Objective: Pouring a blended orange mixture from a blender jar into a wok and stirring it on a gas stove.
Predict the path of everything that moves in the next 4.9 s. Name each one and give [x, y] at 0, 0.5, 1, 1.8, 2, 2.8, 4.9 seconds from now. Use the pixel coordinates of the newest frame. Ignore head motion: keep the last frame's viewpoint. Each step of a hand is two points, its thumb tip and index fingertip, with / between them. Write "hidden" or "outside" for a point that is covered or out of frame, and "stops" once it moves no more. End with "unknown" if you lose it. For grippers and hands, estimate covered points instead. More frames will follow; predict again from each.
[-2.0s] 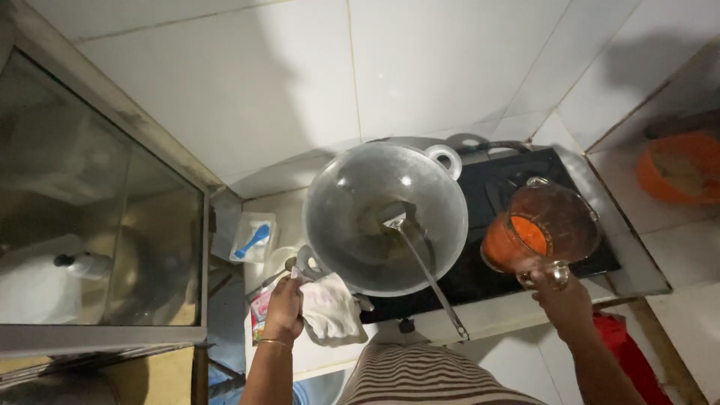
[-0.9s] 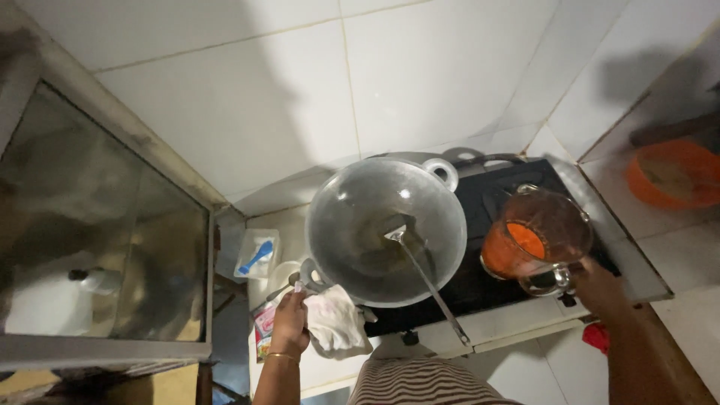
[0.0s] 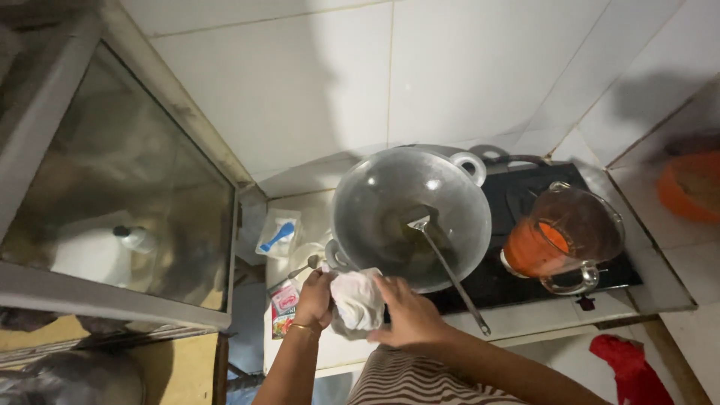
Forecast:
white cloth: [358, 300] [345, 318] [340, 312] [347, 320] [344, 320] [331, 333] [329, 306]
left hand: [329, 275]/[336, 276] [340, 288]/[338, 272] [339, 269]/[340, 270] [352, 289]/[352, 286] [351, 277]/[345, 279] [333, 308]/[333, 298] [325, 292]/[323, 284]
right hand: [367, 340]/[374, 272] [359, 308]/[361, 303] [350, 310]/[359, 312] [359, 312]/[369, 316] [356, 310]/[363, 309] [343, 317]/[337, 304] [547, 270]/[586, 277]

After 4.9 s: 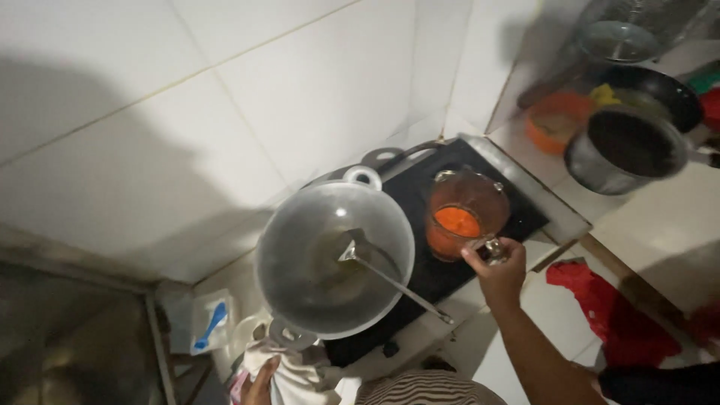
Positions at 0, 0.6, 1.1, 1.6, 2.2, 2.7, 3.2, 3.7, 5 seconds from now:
white cloth: [287, 375] [294, 381] [299, 386] outside outside outside outside outside [306, 385]
right hand: [468, 249]/[501, 241] [453, 273]/[472, 260] [397, 274]/[407, 261] [313, 336]/[310, 318] outside/[259, 398] outside/[256, 403] outside/[267, 388] [301, 372]/[296, 354] [367, 256]/[369, 232]

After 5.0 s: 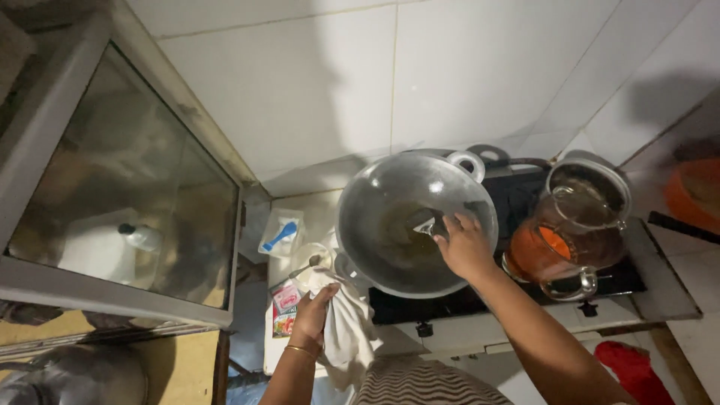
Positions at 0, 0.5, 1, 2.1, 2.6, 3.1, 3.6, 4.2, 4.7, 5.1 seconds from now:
white cloth: [343, 321] [351, 305] [341, 301] [339, 299] [336, 295] [336, 294] [345, 300] [339, 297] [336, 297] [333, 302]
long metal spatula: [431, 231] [461, 267] [459, 268] [448, 271] [445, 272] [444, 272] [442, 270] [439, 278] [434, 288] [435, 294]
left hand: [335, 286]/[335, 285] [356, 269]/[339, 276] [338, 267]/[331, 268] [336, 262]/[326, 262] [335, 260]/[318, 257] [336, 259]/[324, 259] [343, 261]/[330, 265] [336, 259]/[326, 264] [330, 261]/[331, 263] [321, 267]/[333, 265]
right hand: [436, 239]/[446, 219] [459, 287]/[474, 280] [475, 306]/[479, 290] [454, 309]/[462, 300] [452, 311]/[463, 305] [453, 311]/[460, 307] [455, 309]/[459, 301] [450, 313]/[456, 312] [437, 317]/[451, 320] [440, 311]/[454, 310]

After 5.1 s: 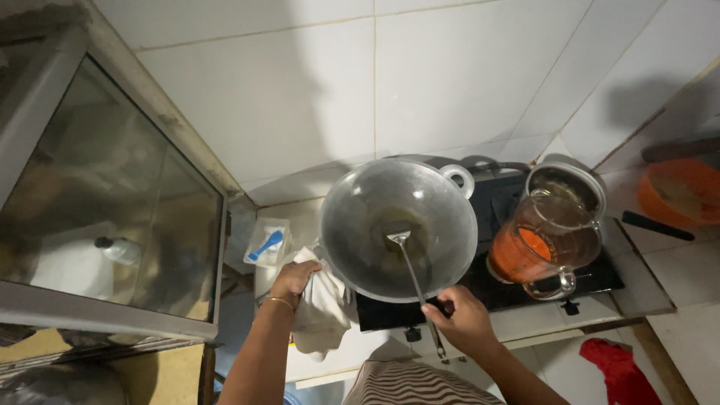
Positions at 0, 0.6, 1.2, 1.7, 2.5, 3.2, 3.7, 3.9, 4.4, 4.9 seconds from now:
clear blender jar with handle: [543, 241] [543, 241] [540, 233] [536, 231] [481, 207] [460, 198] [453, 198] [450, 197] [444, 194] [432, 182]
left hand: [307, 269]/[320, 267] [320, 259]/[309, 266] [323, 260]/[314, 270] [327, 263]/[309, 267] [324, 265]/[306, 271] [325, 268]/[310, 271] stops
right hand: [424, 307]/[438, 306] [460, 284]/[468, 284] [517, 263]/[548, 270] [523, 251]/[545, 266] [474, 240]/[506, 221] [439, 228]/[453, 206] [429, 227]/[434, 205] [425, 226]/[429, 204] [416, 229]/[421, 208] [409, 221]/[410, 207]

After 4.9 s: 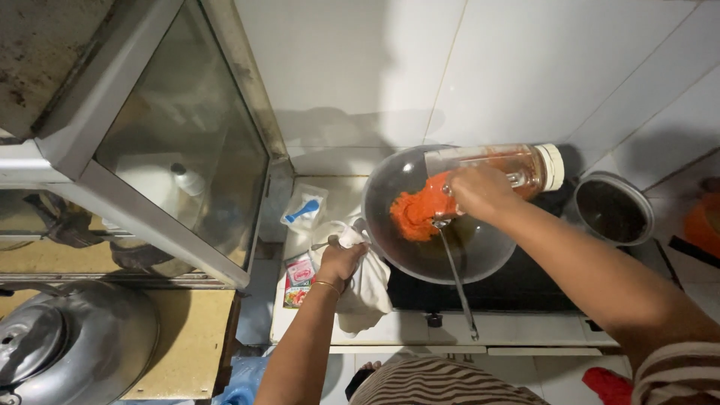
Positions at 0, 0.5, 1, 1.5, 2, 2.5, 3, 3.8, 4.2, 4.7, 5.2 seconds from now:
clear blender jar with handle: [493, 177] [478, 158] [469, 150] [470, 149] [479, 153] [485, 153] [501, 154] [505, 158] [507, 153] [521, 159] [533, 166]
white cloth: [363, 283] [360, 296] [364, 296] [368, 300] [374, 303] [378, 305] [379, 304] [419, 295] [427, 297] [388, 363] [412, 318]
left hand: [371, 246]/[348, 248] [375, 246]/[351, 250] [379, 249]/[358, 253] [377, 254]/[363, 256] [378, 256]/[363, 257] [374, 258]/[358, 258] [372, 260]/[354, 259] [374, 256]/[357, 257] [372, 259]/[356, 262] [354, 339]/[347, 341] [361, 272]/[347, 267]
right hand: [462, 212]/[464, 198] [446, 198]/[453, 195] [434, 198]/[437, 207] [433, 196]/[435, 203] [437, 196]/[438, 206] [439, 199]/[441, 203] [452, 194]/[454, 193] [512, 169]/[538, 155] [525, 168]/[556, 172] [530, 180]/[569, 186] [541, 190]/[581, 207]

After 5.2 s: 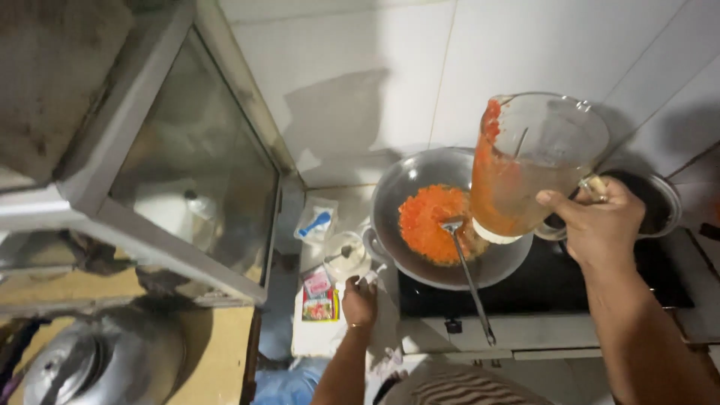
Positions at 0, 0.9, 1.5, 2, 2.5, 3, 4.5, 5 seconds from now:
clear blender jar with handle: [532, 166] [432, 183] [401, 166] [383, 160] [367, 164] [370, 171] [371, 185] [338, 196]
long metal spatula: [470, 281] [470, 281] [470, 281] [458, 261] [461, 229] [445, 249] [433, 255] [397, 264]
left hand: [373, 282]/[358, 278] [478, 192]/[489, 204] [404, 191]/[389, 194] [387, 186]/[376, 184] [375, 190]/[362, 186] [376, 202]/[362, 193] [384, 214]/[376, 221] [349, 228]/[341, 224]
right hand: [542, 190]/[585, 205] [491, 206]/[490, 194] [453, 237]/[464, 242] [467, 293]/[458, 288] [479, 251]/[478, 259] [466, 284]/[456, 267] [426, 294]/[439, 290] [394, 304]/[402, 275]

